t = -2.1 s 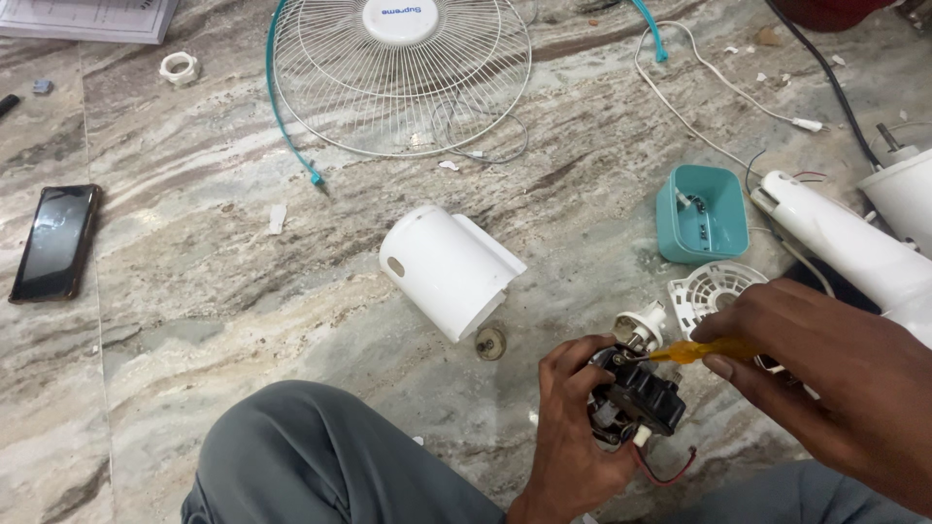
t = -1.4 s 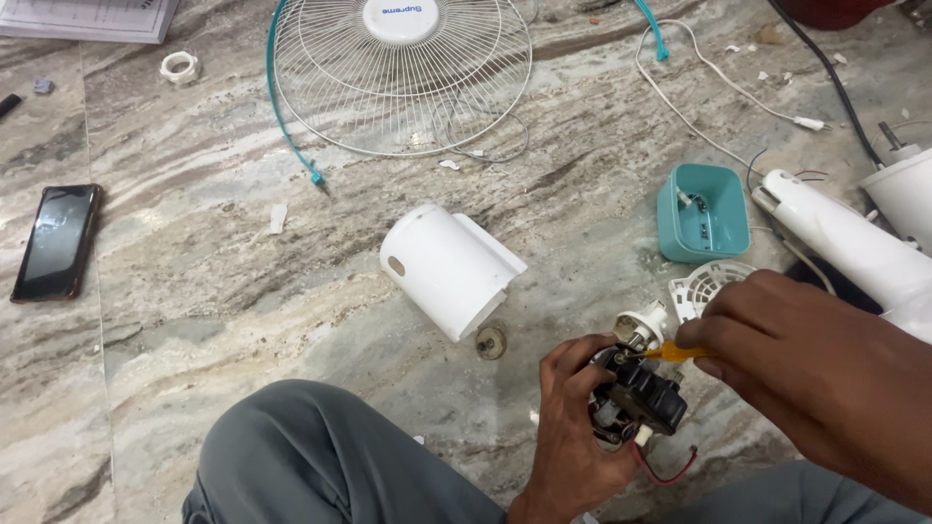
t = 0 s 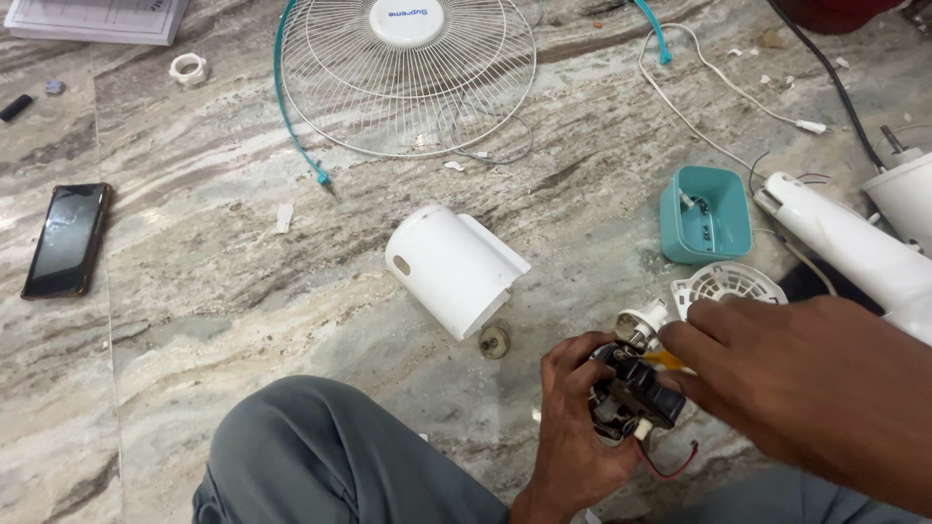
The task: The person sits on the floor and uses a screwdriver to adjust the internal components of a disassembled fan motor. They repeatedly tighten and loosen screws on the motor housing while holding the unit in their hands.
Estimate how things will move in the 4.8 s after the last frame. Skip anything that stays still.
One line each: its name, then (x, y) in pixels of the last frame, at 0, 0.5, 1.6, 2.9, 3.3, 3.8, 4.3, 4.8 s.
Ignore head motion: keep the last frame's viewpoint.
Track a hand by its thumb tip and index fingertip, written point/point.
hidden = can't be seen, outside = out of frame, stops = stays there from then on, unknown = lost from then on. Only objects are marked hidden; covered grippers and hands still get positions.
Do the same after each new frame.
yellow screwdriver: (666, 358) (660, 350) (654, 346) (642, 349) (647, 345) (657, 341) (661, 344) (649, 344)
right hand: (699, 397)/(690, 357) (699, 393)/(696, 361) (730, 365)/(685, 332) (723, 370)/(673, 335) (747, 359)/(723, 347) (695, 368)/(720, 345) (708, 379)/(688, 328) (717, 358)/(677, 333)

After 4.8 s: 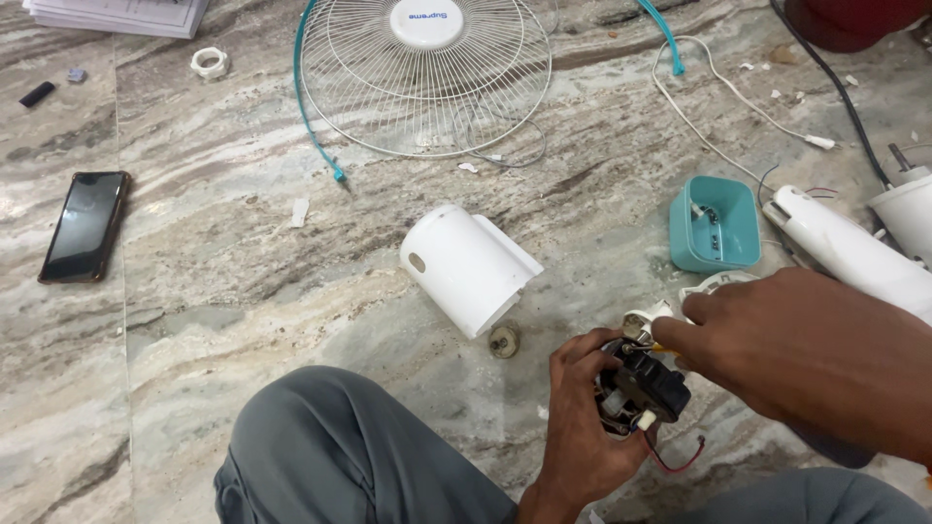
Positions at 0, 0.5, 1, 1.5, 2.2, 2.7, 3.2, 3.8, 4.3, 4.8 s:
black fan motor assembly: (641, 386) (645, 390) (644, 390) (644, 392) (641, 389) (642, 393) (654, 393) (660, 398) stops
yellow screwdriver: (661, 346) (658, 349) (660, 346) hidden hidden hidden hidden hidden (683, 369) (680, 364)
left hand: (659, 420)/(615, 354) (659, 427)/(623, 362) (655, 426)/(622, 359) (658, 428)/(625, 360) (658, 422)/(616, 360) (658, 426)/(622, 360) (660, 432)/(632, 364) (669, 432)/(639, 370) stops
right hand: (728, 361)/(689, 337) (755, 368)/(700, 339) (768, 372)/(720, 347) (716, 370)/(709, 351) (699, 362)/(718, 372) (721, 380)/(703, 353) (714, 369)/(738, 372) (730, 389)/(718, 373) (718, 389)/(717, 368) (731, 388)/(729, 387)

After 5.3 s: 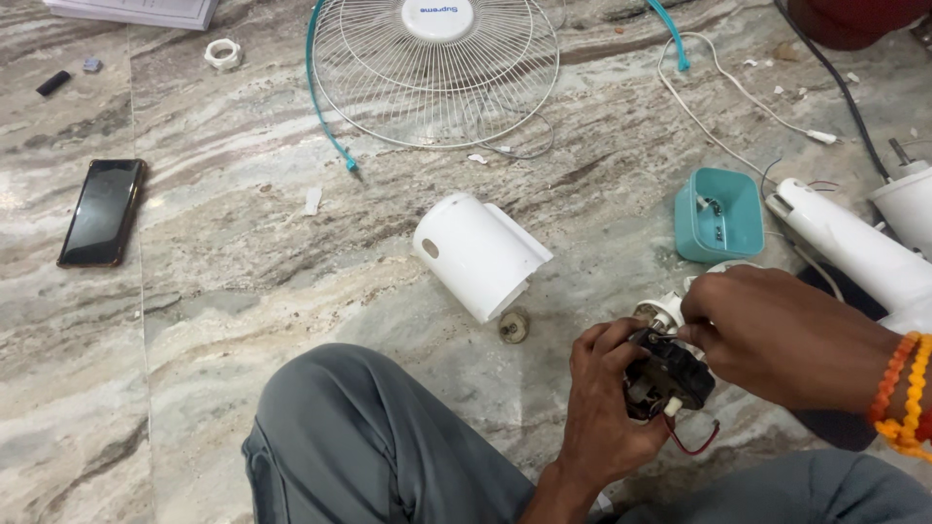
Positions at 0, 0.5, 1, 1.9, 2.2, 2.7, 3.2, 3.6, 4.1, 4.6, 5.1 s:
black fan motor assembly: (666, 374) (660, 373) (683, 394) (642, 362) (641, 361) (670, 388) (675, 389) (672, 386) (671, 381) stops
yellow screwdriver: (684, 341) (681, 336) (794, 321) (755, 356) (743, 366) (667, 332) (652, 335) (649, 332) (643, 328) (672, 288) (734, 340)
left hand: (675, 409)/(646, 345) (671, 406)/(639, 344) (690, 431)/(666, 363) (676, 398)/(613, 314) (670, 396)/(613, 314) (676, 426)/(642, 332) (680, 428)/(644, 333) (678, 426)/(647, 330) (682, 421)/(641, 325) (687, 415)/(640, 324) (680, 420)/(647, 327)
right hand: (685, 340)/(720, 346) (692, 338)/(713, 352) (794, 340)/(784, 345) (634, 415)/(639, 409) (731, 382)/(736, 363) (663, 360)/(662, 337) (667, 362)/(665, 344) (667, 359)/(660, 341) (659, 354)/(665, 345) (671, 311)/(674, 289) (751, 353)/(749, 342)

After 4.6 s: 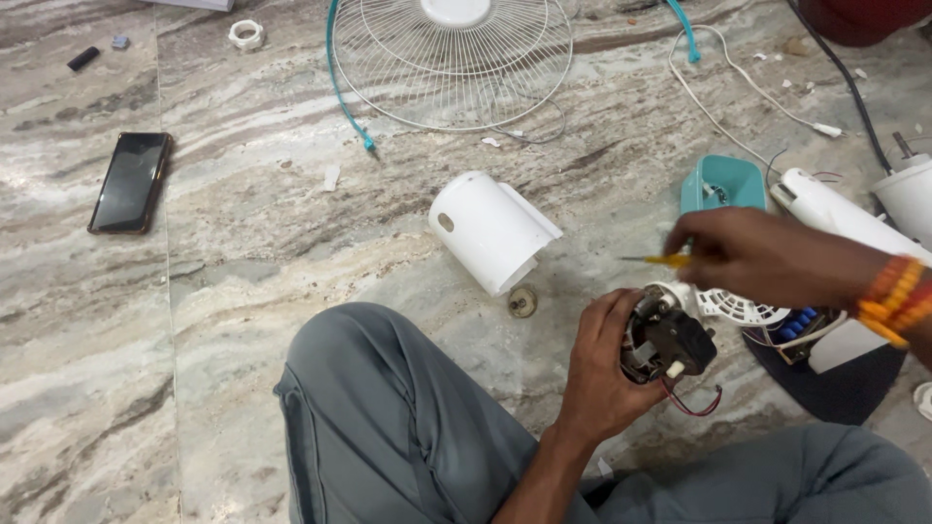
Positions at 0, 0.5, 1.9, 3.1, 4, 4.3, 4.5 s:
yellow screwdriver: (671, 261) (728, 308) (725, 300) (719, 301) (717, 306) (710, 311) (702, 311)
right hand: (670, 282)/(673, 263) (744, 319)/(742, 310) (741, 318)/(732, 299) (738, 320)/(737, 308) (735, 331)/(742, 304) (732, 336)/(748, 308) (740, 335)/(736, 313)

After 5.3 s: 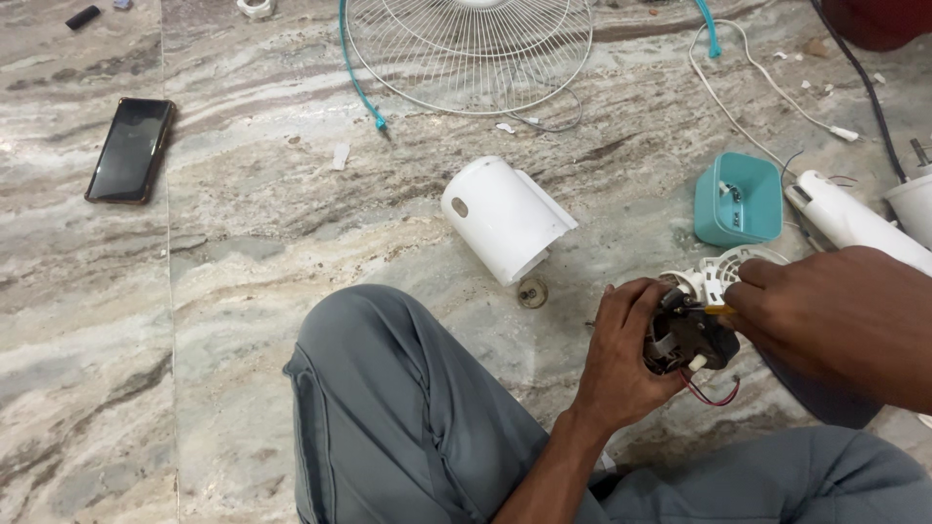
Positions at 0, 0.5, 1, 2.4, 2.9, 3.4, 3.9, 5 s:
right hand: (743, 336)/(759, 311) (748, 335)/(765, 308) (753, 338)/(759, 306) (744, 333)/(771, 317) (744, 335)/(764, 312) (760, 331)/(776, 321) (774, 327)/(762, 304) (751, 338)/(754, 308)

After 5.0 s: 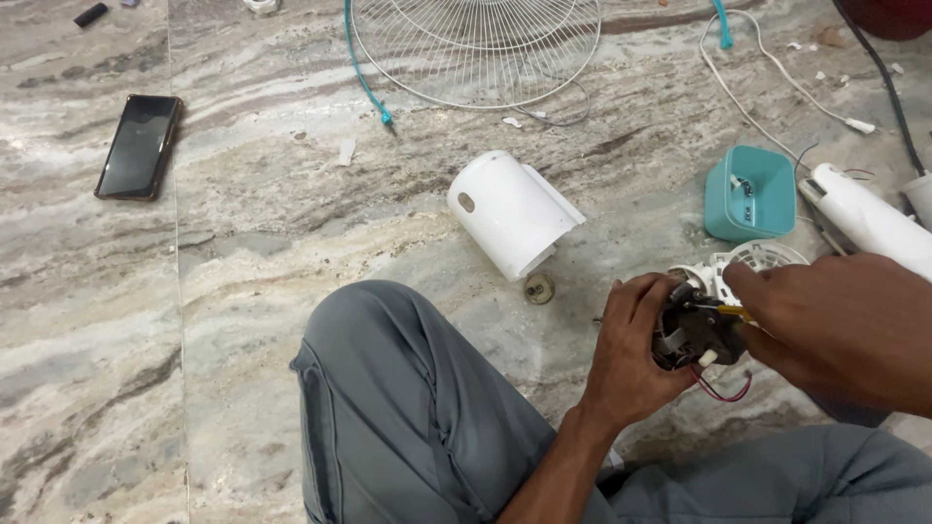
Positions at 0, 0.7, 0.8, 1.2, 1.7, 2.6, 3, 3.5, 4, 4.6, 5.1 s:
left hand: (697, 370)/(676, 279) (696, 370)/(673, 279) (699, 368)/(672, 284) (704, 368)/(675, 277) (700, 370)/(676, 278) (701, 370)/(681, 284) (702, 378)/(685, 282) (706, 378)/(691, 292) (701, 374)/(681, 282) (700, 372)/(678, 287) (702, 375)/(686, 283)
right hand: (759, 333)/(763, 303) (755, 333)/(771, 318) (757, 335)/(766, 305) (782, 328)/(755, 297) (757, 328)/(772, 297) (764, 333)/(767, 306) (794, 345)/(778, 327) (784, 346)/(763, 319) (749, 326)/(785, 336) (800, 344)/(757, 314) (769, 341)/(774, 322)

